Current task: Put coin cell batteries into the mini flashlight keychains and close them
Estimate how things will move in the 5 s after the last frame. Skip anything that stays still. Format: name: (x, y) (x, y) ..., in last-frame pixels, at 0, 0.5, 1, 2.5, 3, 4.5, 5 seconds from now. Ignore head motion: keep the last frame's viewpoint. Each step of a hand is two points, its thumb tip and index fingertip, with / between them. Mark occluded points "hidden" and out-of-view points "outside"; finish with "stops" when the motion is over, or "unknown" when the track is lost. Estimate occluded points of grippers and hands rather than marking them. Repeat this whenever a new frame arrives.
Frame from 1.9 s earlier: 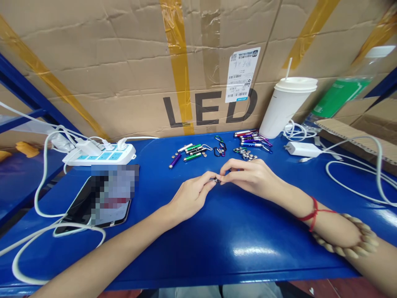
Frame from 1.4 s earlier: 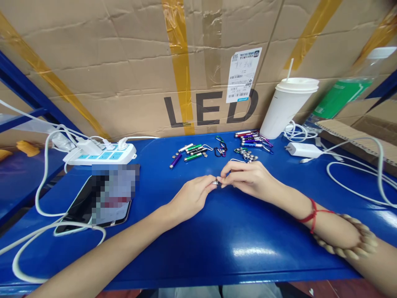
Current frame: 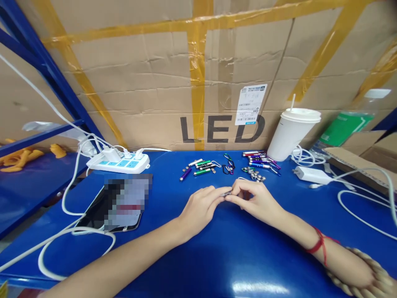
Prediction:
left hand: (223, 197)/(231, 190) (222, 197)/(228, 197) (218, 195)/(224, 194) (222, 198)/(225, 200) (220, 196)/(226, 196) (220, 194)/(228, 191) (221, 195)/(222, 201)
right hand: (225, 197)/(234, 201) (223, 198)/(234, 205) (228, 196)/(223, 193) (221, 201)/(235, 205) (221, 198)/(232, 201) (228, 194)/(224, 193) (228, 191)/(224, 187)

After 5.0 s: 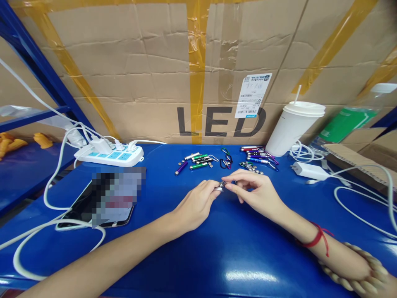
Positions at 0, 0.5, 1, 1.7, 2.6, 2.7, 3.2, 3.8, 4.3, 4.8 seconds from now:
silver mini flashlight body: (218, 188) (218, 188) (220, 196) (215, 191) (214, 198) stops
small round flashlight end cap: (223, 185) (223, 187) (225, 196) (227, 182) (236, 183) stops
left hand: (218, 190)/(219, 196) (215, 190)/(217, 198) (218, 197)/(224, 202) (219, 193)/(220, 192) (222, 196)/(221, 194) stops
right hand: (226, 186)/(221, 182) (226, 190)/(220, 187) (227, 196)/(226, 203) (227, 181)/(233, 185) (246, 168)/(240, 160) (243, 170)/(238, 162) (237, 175)/(235, 168) (237, 175)/(236, 168) (238, 174)/(236, 168) (241, 171)/(237, 168)

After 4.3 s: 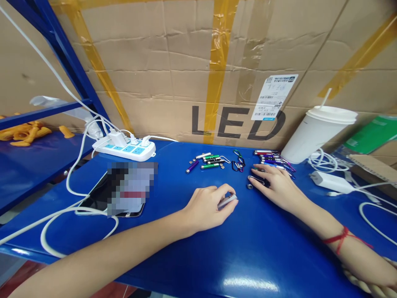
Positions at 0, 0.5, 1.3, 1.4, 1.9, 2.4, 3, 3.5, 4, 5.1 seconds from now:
silver mini flashlight body: (227, 201) (227, 201) (228, 198) (228, 197) (231, 194) (233, 195) (233, 195) (233, 193) (232, 192) (234, 201)
small round flashlight end cap: (249, 186) (249, 186) (249, 186) (249, 186) (238, 196) (238, 195) (237, 193) (237, 191) (236, 191) (238, 203)
left hand: (235, 200)/(234, 198) (234, 201)/(234, 197) (235, 199)/(235, 197) (234, 198)/(235, 196) (233, 196)/(235, 197) (229, 195)/(236, 197) (228, 195)/(237, 195) (229, 193)/(236, 193) (230, 192)/(237, 192) (233, 202)/(237, 205)
right hand: (251, 178)/(249, 172) (255, 175)/(250, 171) (254, 176)/(249, 168) (250, 180)/(244, 173) (243, 200)/(239, 194) (245, 198)/(240, 189) (242, 192)/(240, 190) (242, 190)/(239, 191) (240, 192)/(241, 192) (243, 201)/(244, 209)

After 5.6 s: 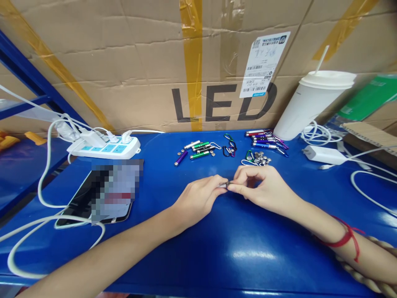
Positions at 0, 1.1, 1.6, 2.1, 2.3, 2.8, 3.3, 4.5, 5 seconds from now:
left hand: (223, 188)/(227, 188) (218, 183)/(227, 181) (218, 189)/(222, 191) (221, 189)/(222, 194) (220, 187)/(221, 192) (219, 186)/(223, 185) (220, 183)/(227, 182) (220, 183)/(227, 182) (217, 181)/(224, 183)
right hand: (226, 185)/(240, 194) (230, 183)/(225, 177) (230, 185)/(231, 195) (227, 190)/(236, 197) (227, 191)/(237, 195) (228, 186)/(234, 187) (230, 185)/(232, 186) (229, 179)/(224, 178) (230, 177)/(223, 174)

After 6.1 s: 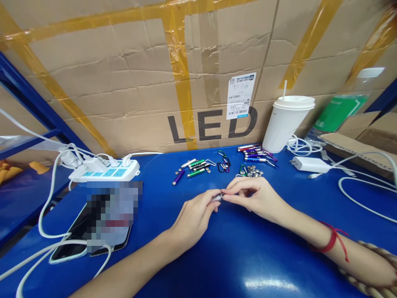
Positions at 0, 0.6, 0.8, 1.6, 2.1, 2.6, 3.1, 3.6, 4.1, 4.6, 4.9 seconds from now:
silver mini flashlight body: (216, 198) (220, 207) (220, 208) (220, 208) (220, 202) (216, 198) (216, 199) (220, 205) (219, 204) (219, 201) (218, 204)
small round flashlight end cap: (221, 195) (225, 205) (225, 207) (226, 206) (225, 200) (220, 197) (221, 198) (224, 205) stops
left hand: (215, 201)/(224, 193) (216, 208)/(220, 212) (217, 209)/(221, 213) (220, 208)/(221, 212) (220, 205)/(228, 198) (214, 201)/(223, 198) (213, 200)/(222, 199) (217, 207)/(226, 208) (216, 207)/(225, 208) (215, 204)/(224, 205) (216, 206)/(215, 211)
right hand: (224, 198)/(224, 198) (228, 204)/(228, 212) (228, 207)/(229, 215) (224, 207)/(236, 212) (222, 203)/(233, 207) (224, 200)/(224, 193) (224, 201)/(222, 198) (226, 204)/(228, 213) (226, 203)/(227, 213) (226, 200)/(227, 208) (227, 202)/(226, 210)

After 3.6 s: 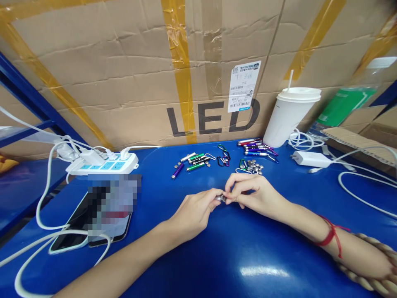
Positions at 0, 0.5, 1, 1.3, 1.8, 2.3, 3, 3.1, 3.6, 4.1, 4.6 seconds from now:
silver mini flashlight body: (219, 198) (219, 198) (218, 194) (217, 197) (220, 202) (216, 201) (214, 196) (214, 196) (213, 193) (215, 191) (217, 192)
small round flashlight end cap: (223, 198) (223, 198) (223, 195) (223, 198) (225, 202) (223, 199) (221, 194) (221, 194) (220, 190) stops
left hand: (216, 200)/(226, 201) (215, 200)/(224, 201) (214, 197)/(224, 198) (215, 199)/(215, 204) (217, 203)/(216, 209) (218, 201)/(216, 205) (217, 197)/(224, 194) stops
right hand: (225, 197)/(227, 206) (226, 196)/(227, 206) (226, 193)/(226, 201) (227, 196)/(225, 203) (226, 200)/(229, 209) (221, 200)/(233, 205) (220, 196)/(228, 198) (220, 196)/(229, 198) (221, 193)/(224, 193) (226, 193)/(215, 184) (225, 194)/(215, 188)

